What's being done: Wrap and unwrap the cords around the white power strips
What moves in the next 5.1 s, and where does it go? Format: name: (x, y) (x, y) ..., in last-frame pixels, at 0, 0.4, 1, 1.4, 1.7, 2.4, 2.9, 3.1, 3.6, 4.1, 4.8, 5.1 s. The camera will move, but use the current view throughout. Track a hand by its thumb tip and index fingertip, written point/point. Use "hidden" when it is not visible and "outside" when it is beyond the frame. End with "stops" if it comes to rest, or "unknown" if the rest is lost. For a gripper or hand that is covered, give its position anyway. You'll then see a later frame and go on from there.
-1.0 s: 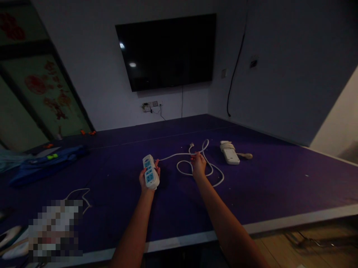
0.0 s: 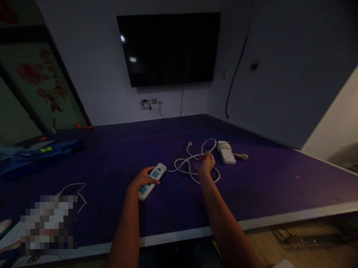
white corded power strip with blue sockets: (152, 181) (138, 177) (132, 171) (134, 169) (132, 169) (133, 169) (132, 170) (130, 170) (133, 169) stops
left hand: (158, 183)/(158, 169) (148, 178)/(150, 171) (152, 134)/(162, 140) (157, 129)/(153, 120) (145, 127)/(137, 114) (177, 147)/(171, 138) (137, 134)/(135, 132) (129, 133)/(128, 133) (175, 143)/(169, 134) (134, 137)/(133, 136) (171, 145)/(150, 122) (173, 146)/(158, 121)
right hand: (210, 150)/(205, 153) (205, 147)/(202, 151) (166, 148)/(169, 152) (175, 145)/(175, 142) (179, 158)/(178, 155) (187, 119)/(184, 121) (168, 167)/(167, 163) (160, 169)/(160, 169) (181, 120)/(179, 123) (155, 154)/(154, 154) (180, 121)/(174, 126) (177, 123)/(169, 123)

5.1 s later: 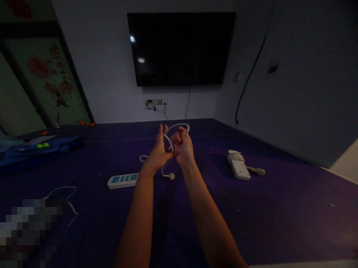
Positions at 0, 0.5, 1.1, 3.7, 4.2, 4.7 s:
white corded power strip with blue sockets: (128, 180) (124, 181) (119, 182) (192, 167) stops
left hand: (178, 154)/(162, 123) (147, 139)/(127, 120) (139, 137)/(117, 116) (116, 143)/(124, 131) (117, 140)/(127, 132) (123, 137)/(133, 131)
right hand: (184, 128)/(175, 128) (153, 161)/(156, 164) (143, 186)/(140, 186) unknown

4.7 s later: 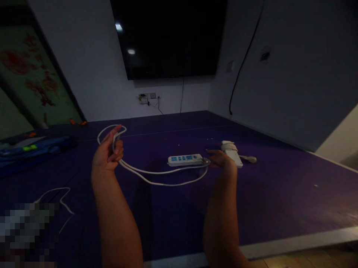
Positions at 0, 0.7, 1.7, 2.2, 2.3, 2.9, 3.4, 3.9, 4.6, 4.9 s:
left hand: (112, 134)/(122, 126) (140, 142)/(153, 134) (159, 141)/(160, 143) (155, 142)/(154, 141) (156, 142)/(155, 141) (158, 140)/(157, 138) (162, 149)/(161, 144) (145, 127)/(149, 134) (154, 126)/(159, 131) (150, 127)/(156, 134)
right hand: (208, 159)/(205, 152) (182, 122)/(167, 132) (196, 120)/(195, 130) (183, 133)/(187, 134) (185, 134)/(187, 129) (174, 159)/(171, 145) (183, 125)/(182, 137) (177, 135)/(173, 144) (181, 149)/(173, 152) (169, 157)/(164, 158)

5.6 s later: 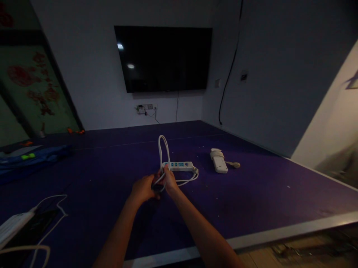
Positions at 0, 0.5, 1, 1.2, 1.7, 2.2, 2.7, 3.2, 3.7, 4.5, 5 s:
left hand: (158, 197)/(157, 180) (151, 174)/(151, 176) (159, 160)/(155, 163) (158, 153)/(157, 161) (155, 149)/(159, 162) (161, 160)/(161, 162) (159, 164)/(164, 156) (163, 166)/(167, 153) (161, 169)/(161, 151) (158, 152)/(159, 154) (141, 153)/(142, 155)
right hand: (166, 162)/(159, 173) (160, 166)/(155, 171) (160, 166)/(156, 167) (160, 167)/(156, 164) (160, 167)/(158, 164) (160, 166)/(158, 163) (171, 163)/(184, 154) (168, 167)/(166, 161) (168, 167)/(165, 165) (171, 165)/(184, 153) (158, 183)/(164, 159)

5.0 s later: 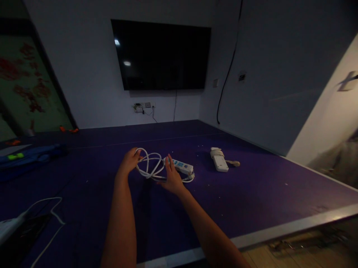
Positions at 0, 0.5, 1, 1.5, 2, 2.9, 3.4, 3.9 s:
white corded power strip with blue sockets: (179, 166) (177, 166) (178, 165) (179, 165) (180, 166) (180, 165) (161, 187) (158, 195)
left hand: (141, 152)/(142, 154) (138, 142)/(139, 146) (125, 143)/(126, 144) (101, 140)/(107, 138) (62, 146)/(70, 145) (127, 140)/(92, 138) (111, 141)/(78, 137) (154, 164)/(158, 163)
right hand: (159, 183)/(165, 158) (165, 180)/(154, 170) (166, 175)/(167, 157) (164, 174)/(169, 154) (164, 175)/(167, 158) (172, 182)/(178, 164) (169, 194)/(162, 174) (166, 178)/(165, 166)

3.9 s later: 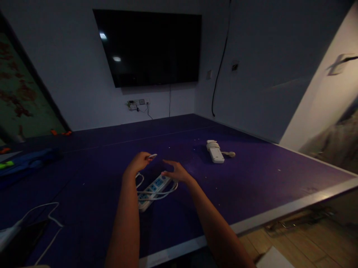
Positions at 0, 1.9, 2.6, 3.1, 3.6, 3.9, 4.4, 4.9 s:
white corded power strip with blue sockets: (154, 191) (84, 173) stops
white corded power strip with red switch: (215, 152) (215, 152) (215, 152) (215, 150) (199, 128) (155, 132) (135, 140) (132, 135)
left hand: (151, 161)/(155, 159) (120, 150)/(111, 148) (111, 132)/(111, 134) (102, 131)/(105, 133) (111, 129)/(114, 132) (128, 133)/(127, 134) (135, 131)/(143, 134) (137, 129)/(135, 129)
right hand: (163, 174)/(162, 162) (180, 159)/(178, 163) (192, 151)/(196, 146) (209, 151)/(217, 146) (196, 126)/(200, 123) (158, 128)/(158, 130) (135, 139)/(135, 135) (138, 140)/(139, 138)

